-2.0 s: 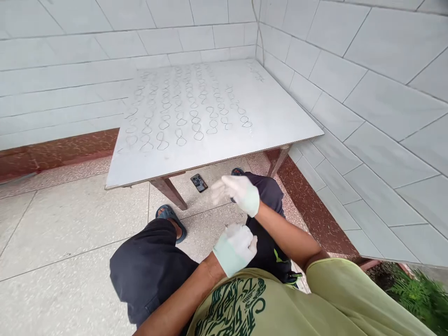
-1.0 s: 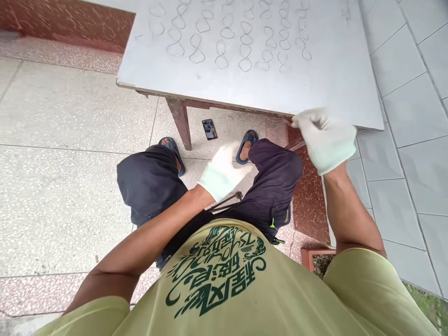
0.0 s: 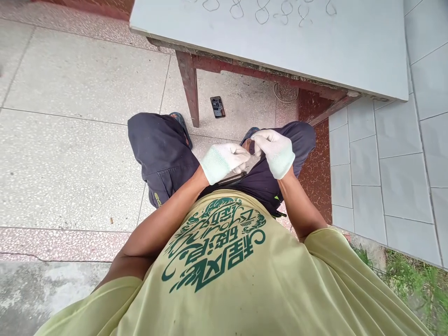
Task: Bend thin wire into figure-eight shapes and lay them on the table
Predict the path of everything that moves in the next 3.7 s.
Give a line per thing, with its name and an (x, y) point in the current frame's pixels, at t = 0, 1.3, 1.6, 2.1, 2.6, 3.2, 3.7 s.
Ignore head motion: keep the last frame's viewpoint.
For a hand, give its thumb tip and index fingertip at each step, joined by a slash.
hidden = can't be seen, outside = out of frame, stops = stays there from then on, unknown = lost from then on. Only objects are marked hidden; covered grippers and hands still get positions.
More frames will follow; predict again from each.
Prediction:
thin metal wire: (250, 149) (249, 122) (233, 123) (223, 130) (224, 126) (226, 121) hidden
right hand: (253, 136)/(252, 141) (262, 125)/(259, 129) (251, 128)/(247, 134) (237, 144)/(235, 149) (223, 148)/(219, 153) (229, 129)/(223, 138) (249, 103)/(237, 107)

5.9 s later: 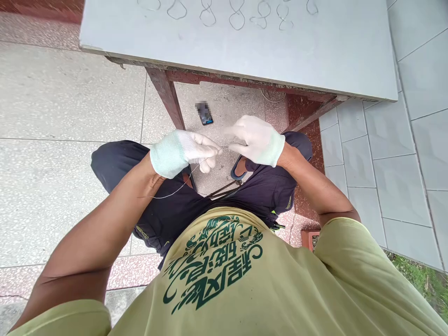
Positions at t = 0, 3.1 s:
thin metal wire: (210, 152) (215, 119)
left hand: (224, 151)/(216, 156) (216, 125)/(217, 127)
right hand: (230, 143)/(221, 139) (216, 109)/(227, 120)

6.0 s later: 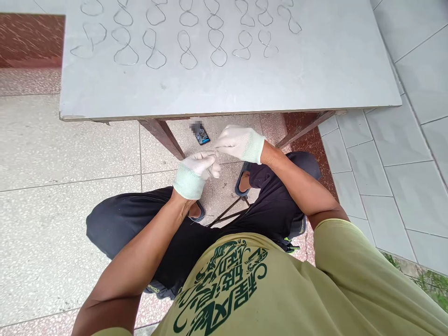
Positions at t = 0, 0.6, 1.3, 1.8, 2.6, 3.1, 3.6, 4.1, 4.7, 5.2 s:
thin metal wire: (214, 151) (215, 150) (205, 150) (206, 154) (206, 155) (205, 150) (204, 147) stops
left hand: (221, 157)/(218, 157) (221, 155)/(217, 158) (200, 145)/(198, 148) (199, 143)/(195, 150) (200, 149)/(197, 157) (201, 150)/(200, 154) (200, 150)/(198, 152) (198, 144)/(199, 147) (200, 144)/(201, 148) (197, 142)/(195, 145)
right hand: (216, 147)/(218, 155) (219, 143)/(217, 145) (205, 163)/(209, 161) (218, 156)/(225, 164) (216, 155)/(216, 163) (210, 143)/(218, 150) (208, 142)/(216, 150) (206, 139)/(214, 152) (205, 140)/(209, 152) (202, 143)/(198, 149)

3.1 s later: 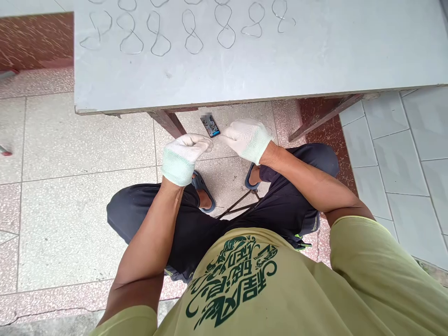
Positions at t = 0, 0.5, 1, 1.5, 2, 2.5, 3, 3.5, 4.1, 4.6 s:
left hand: (209, 142)/(208, 146) (208, 142)/(206, 144) (206, 136)/(207, 139) (207, 135)/(208, 140) (204, 133)/(203, 136) (207, 135)/(207, 139) (200, 132)/(200, 134) (200, 129)/(201, 134) (200, 137)/(202, 130) (206, 141)/(209, 149)
right hand: (218, 135)/(227, 142) (217, 133)/(225, 142) (215, 130)/(222, 144) (213, 131)/(218, 144) (210, 135)/(207, 141) (211, 139)/(205, 141) (211, 137)/(208, 144) (213, 138)/(211, 148) (210, 144)/(211, 150) (212, 142)/(213, 147)

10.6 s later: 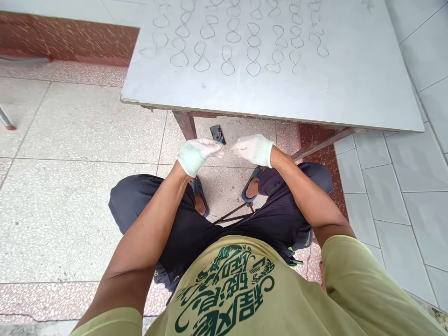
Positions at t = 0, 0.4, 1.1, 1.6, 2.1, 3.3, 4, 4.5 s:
left hand: (228, 145)/(221, 148) (227, 139)/(224, 148) (226, 145)/(220, 147) (225, 146)/(221, 148) (230, 154)/(223, 154) (234, 148)/(228, 151) (228, 138)/(222, 146) (228, 139)/(221, 145)
right hand: (231, 150)/(233, 158) (233, 150)/(236, 158) (236, 147)/(232, 153) (233, 146)/(237, 152) (233, 148)/(237, 152) (231, 148)/(226, 152) (233, 145)/(220, 146) (230, 146)/(222, 151)

